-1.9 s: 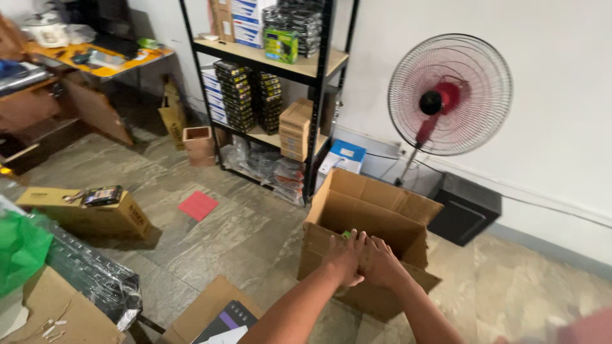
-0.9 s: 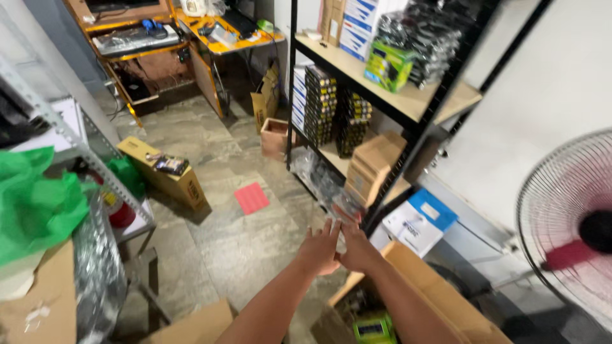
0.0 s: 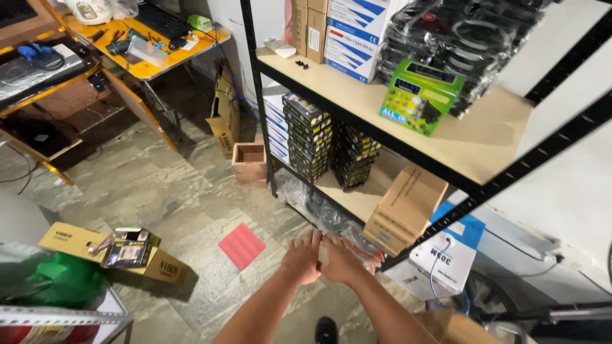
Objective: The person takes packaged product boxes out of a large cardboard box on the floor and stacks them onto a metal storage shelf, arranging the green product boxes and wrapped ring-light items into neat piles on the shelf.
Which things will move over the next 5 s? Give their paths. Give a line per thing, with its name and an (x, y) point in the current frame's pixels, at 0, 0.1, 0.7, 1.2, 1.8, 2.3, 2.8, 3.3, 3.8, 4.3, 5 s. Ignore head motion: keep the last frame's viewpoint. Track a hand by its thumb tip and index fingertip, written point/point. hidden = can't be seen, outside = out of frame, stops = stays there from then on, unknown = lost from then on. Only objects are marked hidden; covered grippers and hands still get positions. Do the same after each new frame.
stack of black and yellow timer boxes: (308, 139) (308, 139) (308, 139) (317, 148) (322, 141) (320, 139) (332, 142) (329, 142) (318, 140) (309, 136) (309, 136)
left hand: (319, 266)/(317, 229) (318, 260)/(317, 225) (298, 142)/(283, 132) (304, 117)/(292, 113) (308, 112)/(290, 125) (317, 121)/(294, 104) (318, 138)/(311, 102) (318, 140)/(317, 105) (314, 144)/(314, 110) (340, 160)/(346, 141) (342, 146)/(339, 146)
right hand: (320, 267)/(323, 234) (320, 261)/(322, 230) (324, 150)/(334, 151) (338, 130)/(339, 134) (350, 133)/(344, 131) (341, 147)/(335, 145) (317, 185)/(341, 174) (316, 185)/(322, 174) (330, 195)/(341, 189) (355, 191)/(389, 181) (404, 156)/(403, 151)

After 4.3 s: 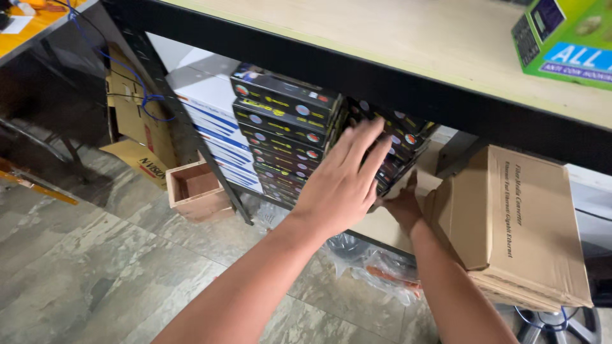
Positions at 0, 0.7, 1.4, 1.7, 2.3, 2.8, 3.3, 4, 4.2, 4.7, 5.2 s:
stack of black and yellow timer boxes: (390, 148) (382, 159) (391, 150) (393, 148) (384, 145) (390, 138) (384, 136) (381, 127) (378, 125) (359, 122) (359, 115)
left hand: (372, 180)/(383, 138) (345, 139)/(335, 136) (368, 131)/(372, 151) (364, 128)/(365, 142) (432, 118)/(385, 105) (388, 179)/(368, 150) (327, 202)/(319, 179) (325, 134)/(233, 84) (332, 124)/(239, 71) (333, 127)/(236, 78) (337, 135)/(232, 82)
right hand: (371, 199)/(416, 169) (455, 130)/(440, 121) (446, 121)/(422, 114) (475, 109)/(453, 101) (469, 100)/(464, 84) (407, 188)/(401, 181) (390, 172)/(377, 167) (384, 162)/(373, 158) (380, 156)/(367, 153) (351, 144)/(336, 146) (356, 145)/(335, 155)

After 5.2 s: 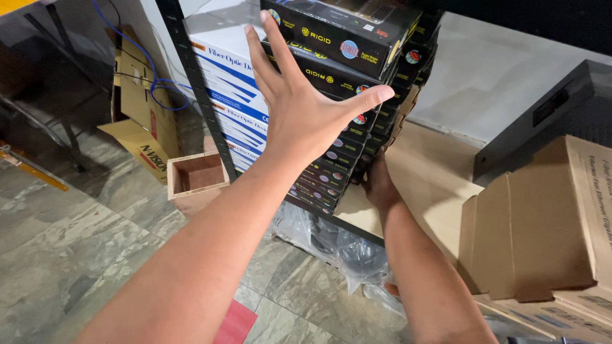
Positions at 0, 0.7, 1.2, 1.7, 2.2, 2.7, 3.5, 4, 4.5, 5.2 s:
stack of black and yellow timer boxes: (397, 96) (387, 96) (419, 104) stops
stack of flat brown cardboard boxes: (545, 239) (545, 239) (545, 239) (545, 239) (549, 240) (523, 233) (459, 205) (398, 183) (394, 164) (377, 171)
left hand: (385, 100)/(259, 18) (381, 110)/(258, 29) (374, 168)/(290, 121) (382, 216)/(340, 168) (567, 268)/(509, 226) outside/(563, 210) (533, 254)/(476, 188) (445, 209)/(403, 165) (433, 229)/(419, 184) (454, 245)/(473, 188)
right hand: (381, 140)/(357, 150) (371, 152)/(359, 146) (385, 137)/(373, 136) (384, 180)/(381, 185) outside (559, 313)/(535, 301) (492, 283)/(461, 277) (427, 249)/(402, 251) (419, 229)/(395, 218) (430, 218)/(416, 196)

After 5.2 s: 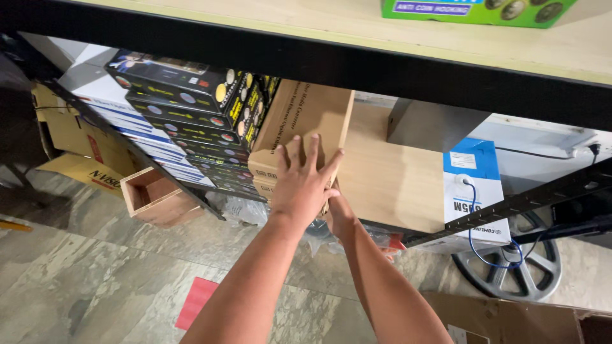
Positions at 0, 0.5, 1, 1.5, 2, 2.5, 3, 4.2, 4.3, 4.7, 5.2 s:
stack of flat brown cardboard boxes: (301, 141) (294, 147) (284, 157) (297, 165) stops
green coin selector box: hidden hidden hidden outside outside outside outside outside outside (573, 327) (382, 215)
green coin selector box: hidden hidden hidden outside outside outside outside outside outside outside (418, 222)
left hand: (337, 195)/(342, 148) (336, 194)/(339, 146) (325, 193)/(331, 147) (311, 202)/(312, 162) outside outside outside outside outside outside/(557, 297) (386, 218)/(362, 194)
right hand: (324, 177)/(320, 159) (332, 168)/(321, 159) (334, 208)/(323, 201) (468, 261)/(468, 250) outside outside outside outside outside outside/(606, 333) (404, 222)/(437, 205)

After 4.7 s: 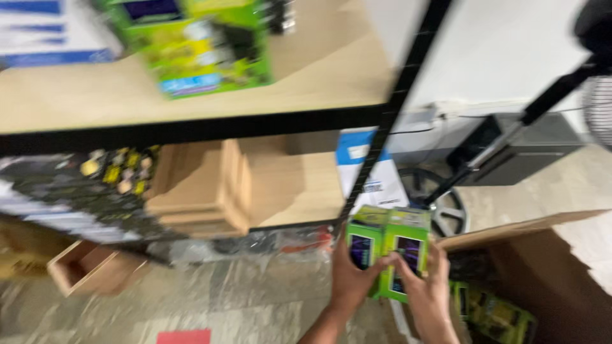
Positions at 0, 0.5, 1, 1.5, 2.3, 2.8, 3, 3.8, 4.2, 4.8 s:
green coin selector box: (364, 244) (271, 210) (258, 197) stops
green coin selector box: (405, 253) (301, 207) (286, 195) (282, 193) (278, 196) stops
green coin selector box: (505, 333) (505, 333) (505, 333) (505, 333) (505, 333) (505, 333) (505, 333) (505, 333) (505, 333) outside
left hand: (393, 258)/(368, 228) (277, 212)/(256, 199) (269, 226)/(269, 196) (262, 221)/(259, 204) (260, 237)/(258, 211) (380, 241)/(386, 214) (452, 261)/(464, 237) (470, 305)/(476, 288) (463, 315)/(466, 297) (433, 309)/(441, 286)
right hand: (397, 259)/(421, 242) (294, 210)/(319, 189) (279, 216)/(293, 182) (273, 212)/(289, 181) (276, 222)/(287, 185) (386, 233)/(388, 225) (461, 256)/(464, 250) (481, 307)/(490, 308) (489, 334)/(505, 338) outside

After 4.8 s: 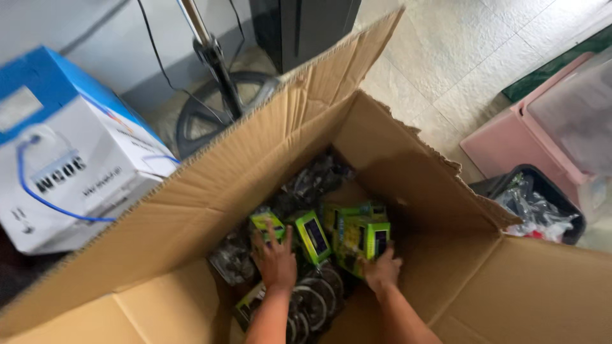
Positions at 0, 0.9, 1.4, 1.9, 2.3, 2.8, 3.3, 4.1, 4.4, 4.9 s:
green coin selector box: (267, 230) (236, 254) hidden outside outside outside outside outside outside outside
green coin selector box: (368, 244) (303, 246) hidden outside outside outside outside outside outside outside
left hand: (289, 253)/(285, 220) (274, 255)/(241, 203) unknown
right hand: (360, 257)/(396, 241) (279, 263)/(332, 238) unknown

